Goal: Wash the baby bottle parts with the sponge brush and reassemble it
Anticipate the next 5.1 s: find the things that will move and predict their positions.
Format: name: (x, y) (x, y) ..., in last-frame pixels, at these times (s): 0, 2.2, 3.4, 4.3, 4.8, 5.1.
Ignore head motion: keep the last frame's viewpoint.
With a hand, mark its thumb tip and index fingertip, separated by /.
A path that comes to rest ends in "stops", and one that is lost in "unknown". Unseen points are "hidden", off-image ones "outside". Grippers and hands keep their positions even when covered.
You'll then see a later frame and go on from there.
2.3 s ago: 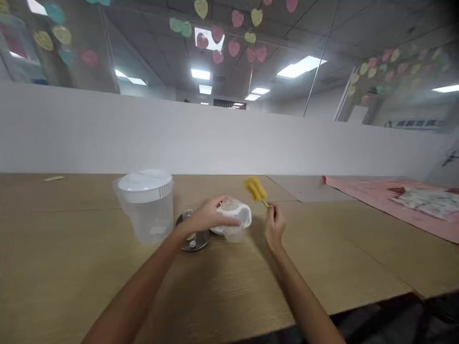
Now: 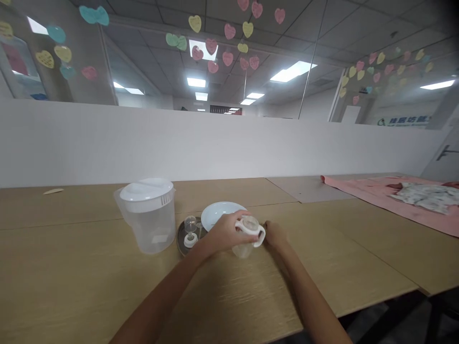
clear baby bottle with white handles: (245, 238) (239, 250) stops
thin wire straw brush: hidden (220, 210) (239, 164) (229, 171) (229, 178) (234, 177)
right hand: (265, 226)/(266, 230) (216, 207)/(218, 211) (242, 161)/(233, 161) (223, 175)/(219, 179) (227, 173)/(225, 187) (240, 166)/(234, 170)

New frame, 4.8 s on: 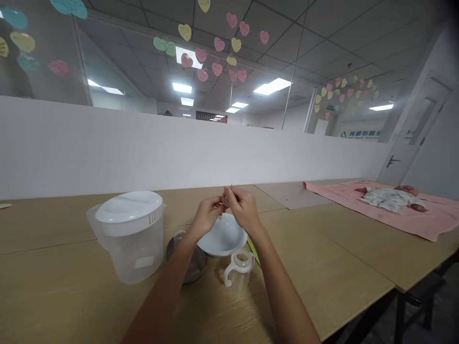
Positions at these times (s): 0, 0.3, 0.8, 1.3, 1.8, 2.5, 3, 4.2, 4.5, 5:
thin wire straw brush: (229, 192) (237, 195) (233, 197) (254, 194) (268, 192) (235, 217) (233, 227) (238, 228) (239, 229) (226, 238)
bottle straw with round disc: (221, 205) (228, 206) (226, 208) (226, 202) (236, 207) (224, 204) hidden (253, 245) (249, 256) (242, 259)
left hand: (227, 206)/(228, 211) (233, 207)/(234, 210) (233, 209)/(233, 212) (231, 204)/(232, 206) (232, 208)/(233, 208) (222, 207)/(223, 206) (217, 243)/(221, 245) (250, 248)/(248, 256) (240, 252)/(245, 256) (186, 248)/(182, 247)
right hand: (228, 188)/(224, 201) (244, 182)/(235, 185) (238, 185)/(235, 190) (229, 191)/(226, 198) (321, 171)/(306, 177) (245, 208)/(244, 211) (244, 221)/(241, 221) (247, 222)/(243, 222) (247, 222)/(243, 222) (249, 217)/(247, 219)

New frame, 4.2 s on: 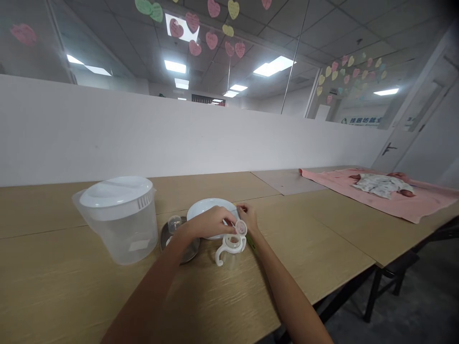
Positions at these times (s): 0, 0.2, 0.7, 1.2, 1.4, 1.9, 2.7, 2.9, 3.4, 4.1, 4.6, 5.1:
thin wire straw brush: (227, 212) (227, 212) (212, 221) stops
bottle straw with round disc: (240, 228) (237, 238) (230, 241) (230, 241) (230, 241) (230, 241) (230, 241) (230, 241) hidden hidden hidden hidden
bottle nipple with white collar: (171, 243) (171, 243) (171, 243) (176, 242) (188, 220) (228, 209) (239, 212) (249, 207) (236, 232) (231, 237) stops
left hand: (239, 231)/(237, 239) (230, 235)/(235, 239) (178, 233)/(173, 232) (177, 236)/(182, 231) (186, 217)/(194, 216) (222, 209)/(229, 206) (237, 210)/(237, 209) (233, 205)/(229, 206) (234, 265)/(225, 234) (230, 257)/(224, 233) (231, 258)/(227, 235) (229, 260)/(227, 243)
right hand: (239, 207)/(236, 207) (239, 207)/(236, 207) (242, 202)/(239, 204) (220, 220)/(212, 226) (218, 219)/(214, 218) (219, 206)/(218, 200) (234, 210)/(234, 203) (239, 207)/(244, 199) (228, 232)/(233, 225) (230, 242)/(234, 223) (238, 239)/(235, 230) (239, 234)/(229, 232)

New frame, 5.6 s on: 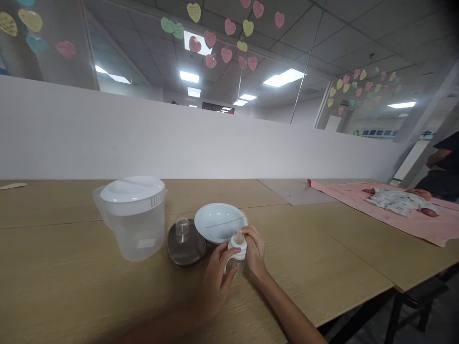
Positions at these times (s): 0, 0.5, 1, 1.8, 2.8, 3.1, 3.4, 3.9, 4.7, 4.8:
clear dome bottle cap: (182, 227) (182, 227) (182, 227) (182, 227) (182, 227) (182, 227) (182, 227) (195, 227) (227, 227) (233, 232)
left hand: (235, 268)/(240, 252) (235, 266)/(233, 248) (236, 267)/(231, 243) (232, 262)/(228, 240) (230, 261)/(227, 240) (229, 263)/(225, 241) (208, 236)/(201, 218) (186, 239)/(192, 220) (222, 231)/(227, 211) (229, 240)/(238, 221)
right hand: (244, 235)/(238, 238) (238, 245)/(240, 235) (246, 245)/(245, 234) (237, 245)/(240, 227) (229, 247)/(228, 240) (228, 246)/(229, 240) (226, 248)/(229, 240) (226, 248)/(229, 241) (224, 249)/(237, 226) (224, 249)/(238, 224)

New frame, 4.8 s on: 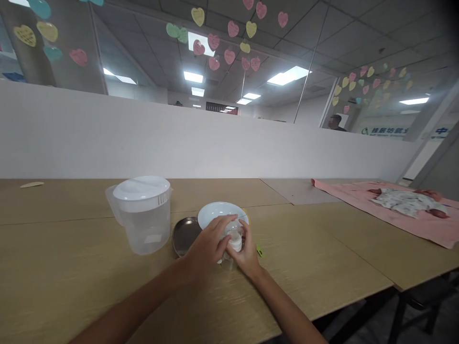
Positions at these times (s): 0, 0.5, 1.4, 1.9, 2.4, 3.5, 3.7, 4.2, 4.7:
clear baby bottle with white handles: (231, 257) (233, 257) (231, 256) (231, 256) (232, 257) (223, 257) (220, 258) (222, 255) (224, 254)
bottle nipple with white collar: (235, 240) (237, 242) (236, 241) (237, 243) (237, 244) (226, 243) (225, 243) (229, 241) (229, 241)
clear dome bottle cap: (233, 228) (238, 232) (238, 236) (238, 236) (254, 230) (233, 230) (214, 226) stops
left hand: (230, 235)/(238, 218) (233, 242)/(245, 229) (235, 263)/(229, 233) (236, 266)/(230, 235) (235, 268)/(231, 235) (226, 268)/(222, 236) (227, 265)/(223, 236) stops
right hand: (226, 245)/(239, 221) (229, 241)/(237, 223) (233, 242)/(240, 226) (234, 243)/(240, 227) (246, 236)/(260, 219) (239, 232)/(231, 231) (223, 250)/(224, 237) (228, 247)/(223, 231) (236, 241)/(236, 221)

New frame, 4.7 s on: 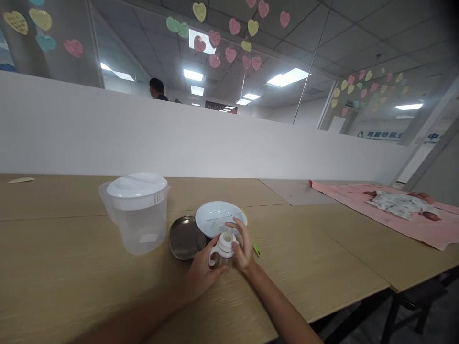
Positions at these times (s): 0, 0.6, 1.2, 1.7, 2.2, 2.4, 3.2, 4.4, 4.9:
bottle nipple with white collar: (227, 242) (226, 229) (245, 201) (239, 207) (233, 214) (234, 214) (235, 216) (223, 226) (223, 226)
left hand: (227, 267)/(222, 236) (226, 269)/(223, 237) (226, 271)/(224, 237) (226, 270)/(224, 237) (227, 268)/(225, 237) (227, 268)/(224, 237) (227, 269)/(225, 238) (70, 173)/(66, 169) unknown
right hand: (235, 242)/(235, 221) (229, 234)/(226, 222) (247, 202)/(245, 199) (238, 209)/(237, 205) (228, 216)/(232, 212) (228, 217)/(234, 215) (233, 221)/(232, 204) (235, 217)/(235, 219) (236, 217)/(235, 221)

